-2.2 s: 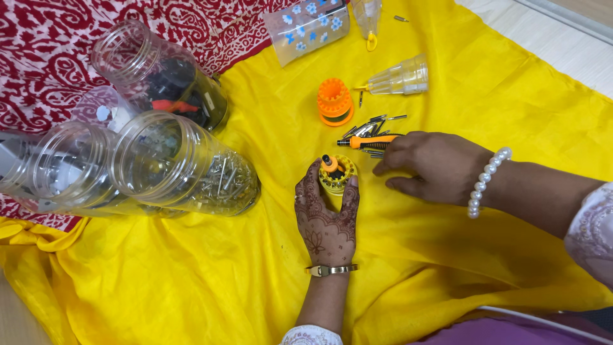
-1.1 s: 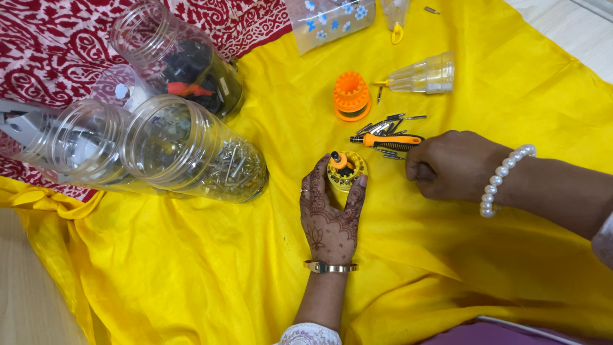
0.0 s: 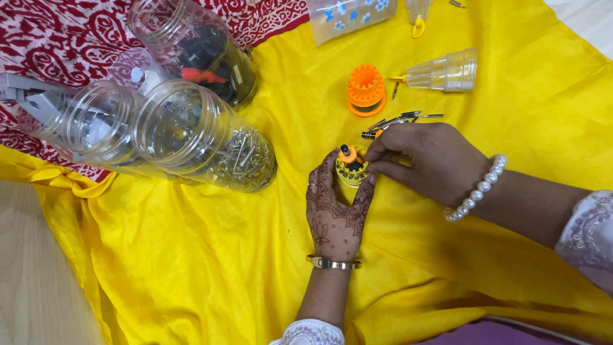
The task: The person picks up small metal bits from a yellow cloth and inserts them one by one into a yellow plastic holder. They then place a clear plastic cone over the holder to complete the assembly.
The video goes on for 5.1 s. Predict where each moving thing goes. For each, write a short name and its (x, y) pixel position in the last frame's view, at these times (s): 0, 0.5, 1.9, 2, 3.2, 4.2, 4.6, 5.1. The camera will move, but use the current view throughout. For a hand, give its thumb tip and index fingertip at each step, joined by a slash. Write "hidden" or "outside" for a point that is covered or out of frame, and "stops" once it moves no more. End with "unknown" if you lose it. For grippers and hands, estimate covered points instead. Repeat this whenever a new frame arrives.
orange and black screwdriver handle: (378, 133) (378, 133) (378, 133) (378, 133) (378, 133) (378, 133) (378, 133) (411, 144)
small metal bit: hidden hidden hidden (426, 213) (422, 221) (369, 163) hidden hidden
right hand: (373, 172)/(375, 159) (379, 175)/(375, 167) (430, 193)/(441, 185) (424, 185)/(435, 179) (434, 227)/(435, 215) (377, 167)/(378, 160) (405, 156)/(395, 141) (423, 160)/(404, 127)

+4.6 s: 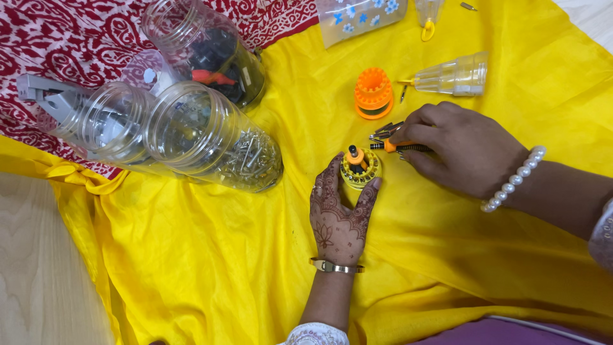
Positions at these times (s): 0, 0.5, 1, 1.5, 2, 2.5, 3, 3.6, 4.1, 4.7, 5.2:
orange and black screwdriver handle: (402, 147) (417, 146) (415, 159) stops
small metal bit: hidden hidden hidden (421, 131) (376, 161) (375, 167) (373, 160) (371, 164) (375, 159) hidden hidden
small metal bit: hidden hidden hidden hidden (419, 122) (419, 122) (419, 122) (419, 122) (419, 122) (410, 122) (403, 122)
left hand: (378, 183)/(341, 155) (377, 182)/(336, 153) (375, 182)/(339, 154) (374, 183)/(339, 154) (377, 182)/(341, 158) (378, 184)/(341, 154) (377, 184)/(341, 156) (376, 184)/(339, 157) (386, 181)/(342, 152) (387, 171)/(344, 155) (386, 179)/(344, 150)
right hand: (410, 158)/(401, 142) (429, 163)/(410, 129) (416, 142)/(400, 127) (430, 138)/(418, 126) (387, 167)/(386, 157) (384, 172)/(387, 163) (381, 167)/(388, 157) (381, 167)/(380, 159) (389, 166)/(387, 160) (411, 135)/(396, 122) (425, 134)/(419, 131)

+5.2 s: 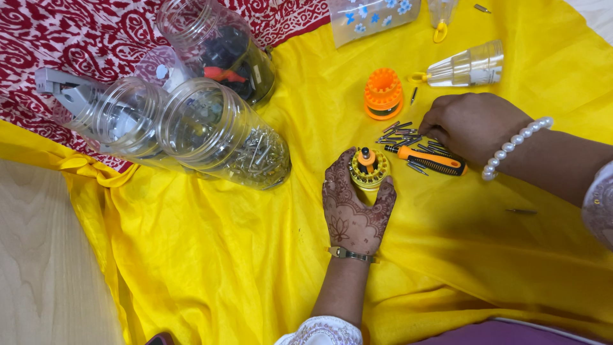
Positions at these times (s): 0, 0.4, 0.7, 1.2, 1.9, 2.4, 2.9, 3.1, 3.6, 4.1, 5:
small metal bit: (410, 123) (406, 124) (380, 143) (385, 168) (377, 176) hidden hidden hidden hidden hidden hidden
small metal bit: (449, 123) (449, 123) (449, 123) (449, 123) (449, 123) (443, 122) (440, 121) (438, 121) (407, 139) (388, 167) (376, 174)
left hand: (392, 180)/(351, 149) (395, 172)/(352, 160) (391, 177)/(349, 155) (389, 181)/(349, 154) (387, 184)/(349, 154) (389, 180)/(350, 160) (396, 183)/(344, 164) (396, 183)/(349, 163) (389, 181)/(350, 158) (388, 181)/(347, 155) (389, 183)/(346, 154)
right hand: (432, 136)/(426, 133) (423, 134)/(415, 120) (398, 152)/(388, 140) (395, 172)/(397, 163) (384, 181)/(385, 172) (427, 135)/(413, 118) (431, 135)/(419, 116) (439, 128)/(434, 115) (419, 139)/(412, 134) (393, 172)/(389, 155) (385, 177)/(383, 166)

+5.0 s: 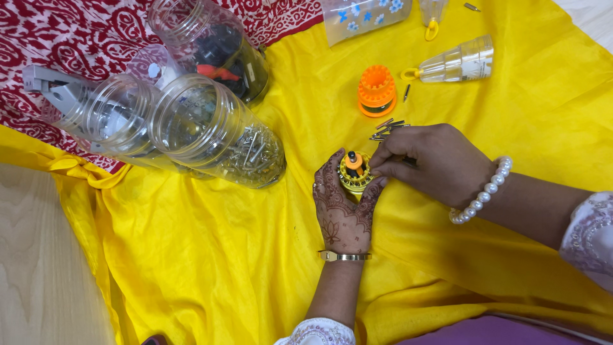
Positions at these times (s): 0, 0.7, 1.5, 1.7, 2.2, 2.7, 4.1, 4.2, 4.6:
small metal bit: (406, 93) (406, 93) (413, 111) (407, 113) (367, 165) (359, 164) hidden hidden hidden
left hand: (385, 180)/(341, 151) (375, 176)/(331, 153) (381, 178)/(328, 160) (372, 177)/(329, 158) (374, 179)/(332, 156) stops
right hand: (380, 174)/(378, 163) (433, 108)/(414, 84) (427, 116)/(423, 109) (413, 119)/(409, 109) (379, 174)/(377, 161) (369, 171)/(368, 163) (407, 135)/(409, 129) (405, 139)/(411, 127) (398, 145)/(399, 126)

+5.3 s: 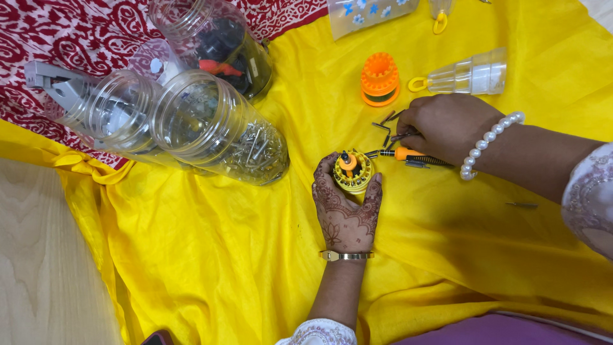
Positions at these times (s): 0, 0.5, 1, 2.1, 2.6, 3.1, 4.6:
small metal bit: (397, 137) (391, 146) (369, 164) (362, 163) (359, 165) (362, 169) (356, 160)
right hand: (406, 145)/(408, 138) (399, 144)/(403, 138) (383, 171)/(379, 163) (370, 169)/(369, 159) (369, 170)/(370, 162) (370, 174)/(370, 164) (366, 166)/(364, 155)

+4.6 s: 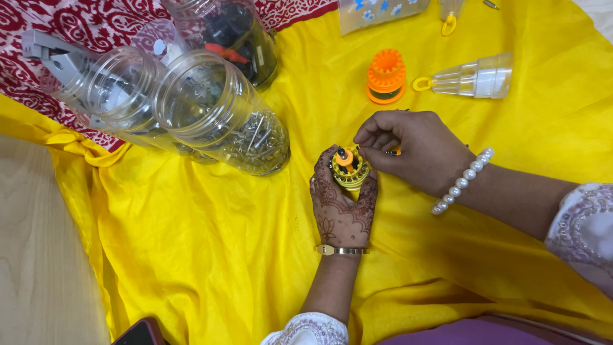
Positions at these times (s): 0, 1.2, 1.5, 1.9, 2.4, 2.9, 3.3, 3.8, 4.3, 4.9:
small metal bit: hidden hidden hidden hidden (389, 120) (367, 147) (369, 151) (359, 150) (360, 157) hidden
left hand: (375, 171)/(338, 147) (369, 173)/(336, 146) (368, 173)/(335, 145) (371, 173)/(336, 145) (370, 172)/(334, 145) (374, 166)/(333, 144) (370, 167)/(330, 143) (371, 168)/(330, 141) (375, 166)/(331, 151) (364, 170)/(321, 145)
right hand: (367, 154)/(365, 143) (380, 162)/(365, 153) (390, 166)/(362, 149) (401, 124)/(378, 101) (400, 124)/(392, 112) (379, 150)/(374, 142) (380, 156)/(376, 146) (370, 159)/(364, 149) (376, 163)/(366, 156) (407, 147)/(397, 135)

